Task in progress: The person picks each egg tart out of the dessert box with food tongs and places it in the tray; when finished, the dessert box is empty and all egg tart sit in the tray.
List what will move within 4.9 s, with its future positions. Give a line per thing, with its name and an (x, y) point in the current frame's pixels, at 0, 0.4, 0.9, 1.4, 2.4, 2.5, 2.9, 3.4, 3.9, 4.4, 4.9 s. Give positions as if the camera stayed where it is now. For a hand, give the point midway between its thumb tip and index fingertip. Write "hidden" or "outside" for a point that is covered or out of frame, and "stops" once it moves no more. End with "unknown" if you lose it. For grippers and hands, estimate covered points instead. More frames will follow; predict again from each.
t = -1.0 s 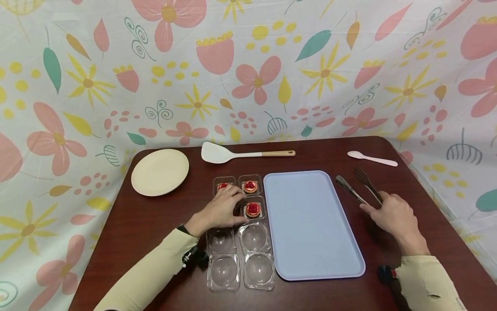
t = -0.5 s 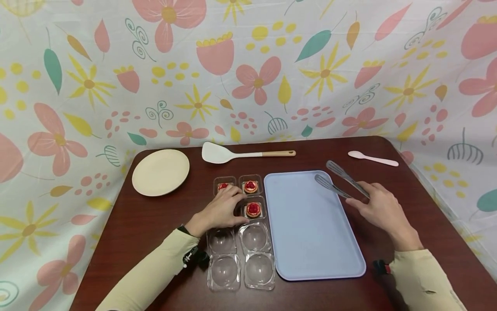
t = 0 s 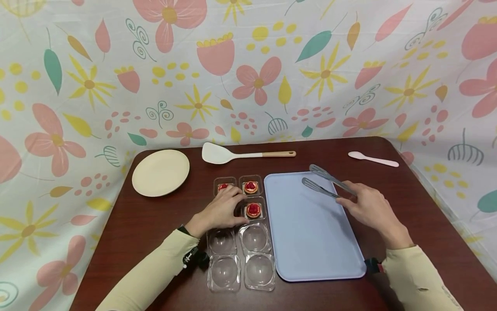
metal food tongs: (341, 192) (327, 192) (315, 194) (307, 198) (288, 207) (287, 207) stops
right hand: (348, 191) (335, 194) (321, 195) (307, 200) (291, 207) (291, 207) (289, 207) stops

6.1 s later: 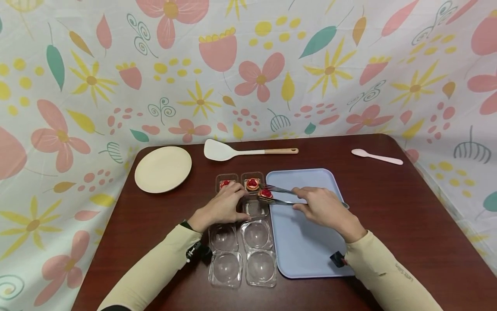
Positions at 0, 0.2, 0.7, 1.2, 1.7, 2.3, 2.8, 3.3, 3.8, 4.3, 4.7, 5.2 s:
metal food tongs: (297, 198) (301, 197) (310, 196) (319, 196) (325, 197) (326, 198) (325, 198) (323, 194) (311, 186) (301, 182) (296, 181) (288, 181)
egg tart with red topping: (266, 195) (269, 193) (278, 191) (288, 190) (293, 190) stops
right hand: (300, 199) (303, 198) (312, 198) (322, 197) (327, 199) (329, 199) (329, 200) (326, 195) (314, 187) (303, 181) (297, 181) (290, 181)

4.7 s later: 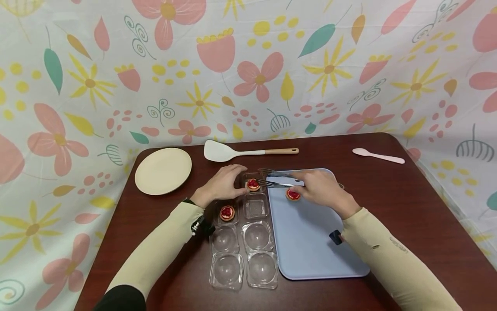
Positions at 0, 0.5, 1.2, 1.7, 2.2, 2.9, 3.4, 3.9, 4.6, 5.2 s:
metal food tongs: (297, 181) (288, 182) (284, 182) (282, 183) (280, 183) (280, 182) (280, 182) (284, 181) (290, 179) (299, 178)
egg tart with red topping: (253, 185) (253, 185) (253, 185) (253, 185) (253, 185) (253, 183) (253, 183) (256, 182) (259, 178) (267, 177)
right hand: (298, 182) (291, 181) (286, 182) (285, 184) (284, 183) (284, 185) (284, 184) (287, 182) (292, 180) (301, 179)

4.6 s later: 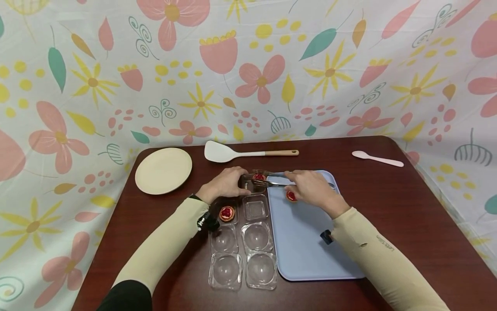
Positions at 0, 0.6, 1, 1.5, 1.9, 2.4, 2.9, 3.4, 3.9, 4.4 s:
metal food tongs: (290, 180) (299, 179) (306, 180) (314, 183) (318, 184) (322, 186) (322, 187) (320, 187) (316, 183) (308, 182)
egg tart with red topping: (259, 179) (267, 178) (274, 177) (282, 178) (286, 178) (290, 180) stops
right hand: (292, 181) (300, 181) (307, 182) (316, 185) (320, 186) (324, 188) (325, 188) (323, 188) (319, 185) (310, 182)

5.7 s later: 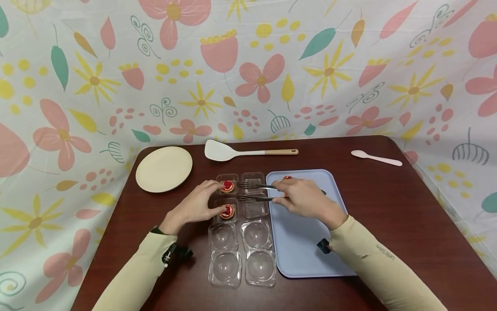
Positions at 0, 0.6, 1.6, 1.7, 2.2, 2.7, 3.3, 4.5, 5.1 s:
metal food tongs: (278, 193) (265, 201) (256, 204) (257, 204) (254, 205) (252, 206) (253, 205) (270, 197) (289, 190)
egg tart with red topping: (227, 212) (227, 212) (227, 212) (227, 212) (227, 212) (227, 212) (227, 211) (240, 198) (258, 189)
left hand: (234, 198) (228, 205) (229, 209) stops
right hand: (280, 193) (268, 201) (260, 204) (259, 204) (257, 205) (258, 208) (258, 209) (272, 197) (289, 190)

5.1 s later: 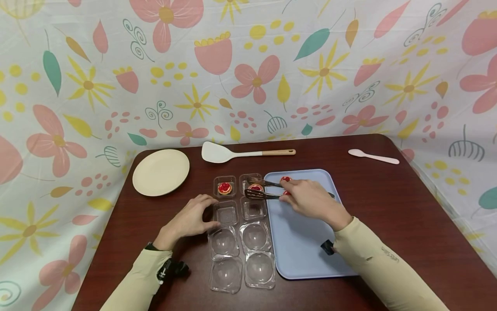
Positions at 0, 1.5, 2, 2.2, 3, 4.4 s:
metal food tongs: (286, 191) (326, 187) (333, 190) (334, 190) (333, 188) (300, 176)
egg tart with red topping: (256, 190) (296, 179) (304, 181) (305, 181) (304, 183) hidden
left hand: (227, 213) (227, 213) (227, 213) (227, 213) (227, 213) (228, 189)
right hand: (286, 191) (329, 188) (336, 189) (338, 190) (338, 185) (301, 176)

